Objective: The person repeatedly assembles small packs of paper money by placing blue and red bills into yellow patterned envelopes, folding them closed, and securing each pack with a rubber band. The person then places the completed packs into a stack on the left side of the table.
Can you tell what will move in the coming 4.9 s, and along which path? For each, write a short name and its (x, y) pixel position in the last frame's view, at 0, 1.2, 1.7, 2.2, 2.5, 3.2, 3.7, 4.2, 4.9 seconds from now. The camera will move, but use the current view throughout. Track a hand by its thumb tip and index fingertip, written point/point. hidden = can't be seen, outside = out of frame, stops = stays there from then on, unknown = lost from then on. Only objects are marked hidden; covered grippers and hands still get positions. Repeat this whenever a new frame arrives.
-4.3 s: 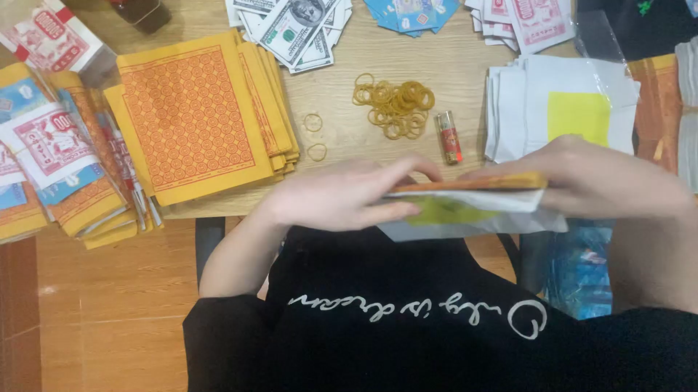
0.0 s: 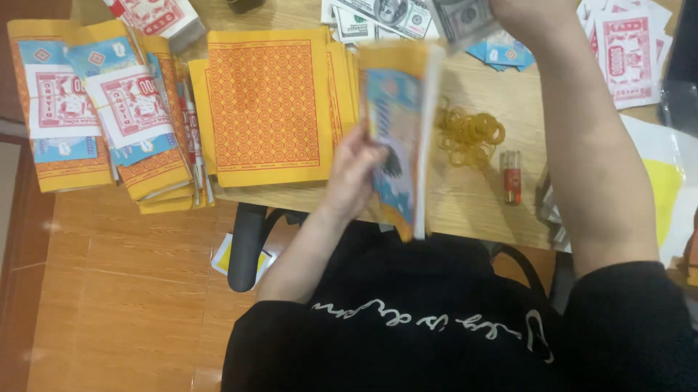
folded yellow paper pack with blue bill: (399, 139) (428, 141) (411, 149) (409, 135) (498, 144) (459, 141) (473, 154) (374, 129) (452, 166)
red and white paper bill: (629, 57) (629, 57) (609, 67) (666, 79) (533, 188) (518, 145) (477, 183) (389, 156) (454, 198)
yellow rubber band: hidden hidden hidden hidden hidden hidden hidden (494, 122) (511, 153)
left hand: (391, 153)/(397, 131) (432, 171)/(424, 128) (419, 171)/(410, 131) (415, 143)/(400, 98) (492, 150)/(493, 124) (465, 150)/(449, 123) (470, 173)/(455, 124) (378, 147)/(374, 120) (451, 181)/(454, 167)

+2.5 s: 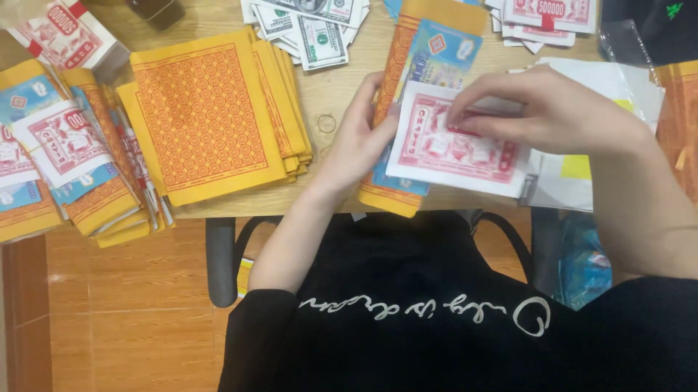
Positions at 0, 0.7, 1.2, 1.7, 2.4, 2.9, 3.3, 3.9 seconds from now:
folded yellow paper pack with blue bill: (423, 103) (387, 108) (405, 119) (300, 112) (386, 134) (401, 158) (382, 162) (389, 114)
red and white paper bill: (460, 139) (434, 99) (409, 145) (316, 135) (390, 165) (399, 187) (389, 192) hidden
yellow rubber band: hidden hidden hidden (425, 83) (436, 110) (434, 179) (418, 187) hidden
left hand: (406, 108)/(406, 83) (383, 113)/(366, 91) (396, 136)/(377, 91) (297, 127)/(292, 102) (378, 148)/(383, 134) (401, 170)/(397, 157) (386, 176)/(387, 165) (421, 170)/(401, 160)
right hand: (471, 131)/(452, 122) (421, 219)/(427, 110) (429, 136)/(444, 104) (432, 90)/(426, 81) (440, 99)/(439, 99) (433, 175)/(423, 177) (452, 198)/(426, 186) (443, 126)/(442, 109)

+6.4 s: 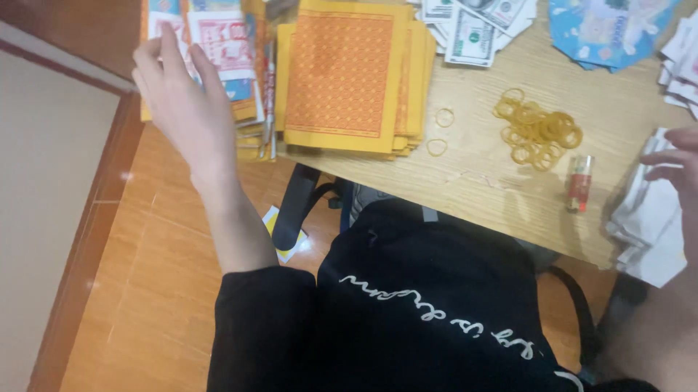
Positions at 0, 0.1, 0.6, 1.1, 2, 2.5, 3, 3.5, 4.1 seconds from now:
yellow patterned paper wrapper: (344, 74) (344, 74) (347, 73) (343, 62) (402, 52) (470, 111) (549, 162) (530, 156) (620, 183)
white paper with yellow square: outside outside outside outside outside outside (626, 185) (614, 182) (583, 220)
left hand: (206, 49)/(186, 29) (326, 70)/(330, 57) (335, 73)/(291, 39) (318, 73)/(305, 79) (359, 92)/(348, 43) (424, 118)/(442, 95) (562, 131)/(581, 126) (580, 164)/(594, 136) (596, 196)/(647, 170)
right hand: (687, 148)/(671, 138) (683, 144)/(664, 133) (470, 177)/(456, 160) outside (675, 193)/outside outside outside (689, 188)/outside (644, 221)/(689, 230)

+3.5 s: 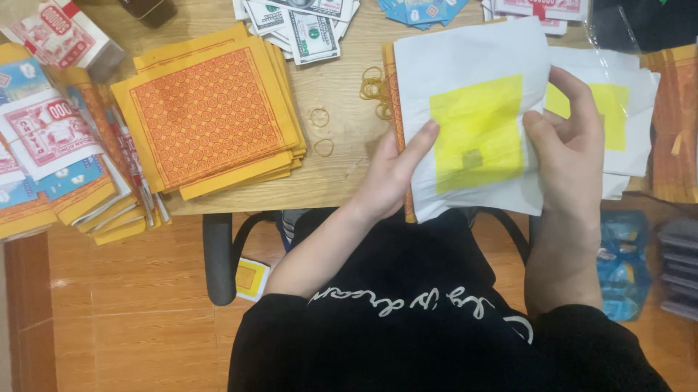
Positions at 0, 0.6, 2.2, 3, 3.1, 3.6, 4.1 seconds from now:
yellow patterned paper wrapper: (401, 131) (477, 130) (425, 167) (372, 126) (376, 125) (368, 150) (327, 121)
white paper with yellow square: (476, 128) (464, 172) (447, 186) (405, 193) (399, 181) (380, 145) (362, 110)
blue paper bill: hidden hidden hidden (385, 98) (372, 120) (365, 143) (323, 124)
left hand: (434, 127)/(441, 96) (445, 157)/(477, 118) (413, 154)/(412, 129) (353, 108)/(358, 83) (351, 110)/(355, 85) (352, 143)/(352, 114) (312, 128)/(304, 90)
right hand: (528, 114)/(540, 71) (512, 154)/(548, 147) unknown

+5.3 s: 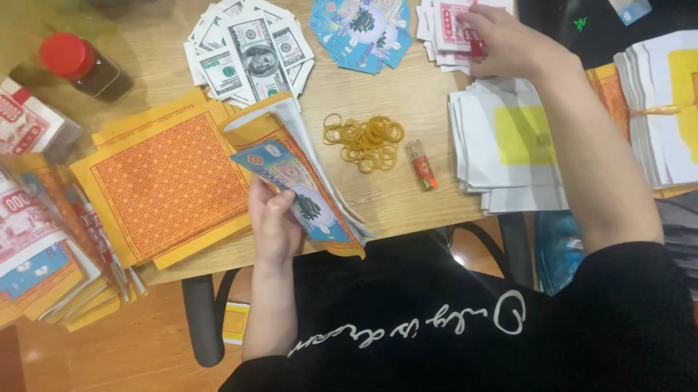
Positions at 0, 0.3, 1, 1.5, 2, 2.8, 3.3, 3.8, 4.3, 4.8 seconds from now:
yellow patterned paper wrapper: (297, 180) (301, 180) (335, 179) (360, 193) (253, 172) (268, 203) (290, 208) (344, 208) (367, 256) (361, 196)
white paper with yellow square: (322, 180) (327, 184) (345, 142) (361, 101) (213, 116) (258, 133) (279, 146) (338, 148) (364, 203) (355, 131)
blue paper bill: (294, 191) (295, 187) (335, 177) (361, 203) (264, 196) (272, 223) (291, 226) (346, 226) (355, 279) (362, 212)
red and white paper bill with red band: (471, 29) (470, 33) (373, 155) (380, 195) (287, 190) (297, 221) (313, 227) (356, 224) (367, 277) (365, 209)
left hand: (288, 193)/(277, 163) (289, 189)/(280, 155) (334, 169)/(323, 147) (353, 183)/(343, 155) (263, 195)/(253, 162) (272, 206)/(274, 206) (288, 204)/(296, 197) (335, 199)/(337, 189) (359, 242)/(363, 221) (340, 188)/(335, 167)
right hand: (473, 69)/(461, 12) (498, 25)/(486, 16) (390, 180)/(356, 160) (405, 165)/(408, 142) (375, 144)/(367, 135) (350, 140)/(351, 125) (364, 130)/(366, 126) (361, 179)/(354, 174) (414, 237)/(407, 249) (385, 207)/(386, 169)

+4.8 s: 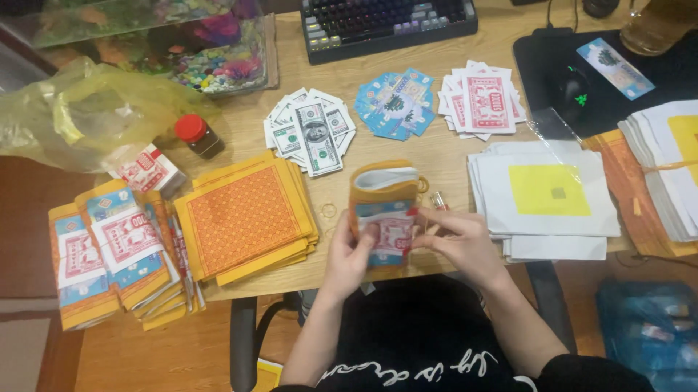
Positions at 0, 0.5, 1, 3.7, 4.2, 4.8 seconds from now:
yellow patterned paper wrapper: (384, 216) (373, 190) (428, 208) (138, 230) hidden hidden
white paper with yellow square: (385, 179) (371, 166) (492, 198) hidden hidden hidden
blue paper bill: (385, 231) hidden hidden (138, 227) hidden hidden
red and white paper bill with red band: (389, 233) (392, 207) hidden (141, 228) hidden hidden
yellow patterned paper sheet: (242, 218) (242, 218) (242, 218) (270, 211) (344, 209) (353, 214)
white paper with yellow square: (548, 191) (548, 191) (548, 191) (548, 191) (556, 182) (553, 171)
left hand: (372, 224)/(369, 207) (413, 215)/(402, 214) (346, 221)/(357, 220) (249, 197)/(244, 195) (282, 216)/(293, 205) (327, 220)/(337, 201)
right hand: (409, 242)/(409, 208) (405, 209)/(410, 208) (430, 207)/(429, 193) (563, 181)/(554, 170) (564, 239)/(544, 193) (571, 216)/(554, 182)

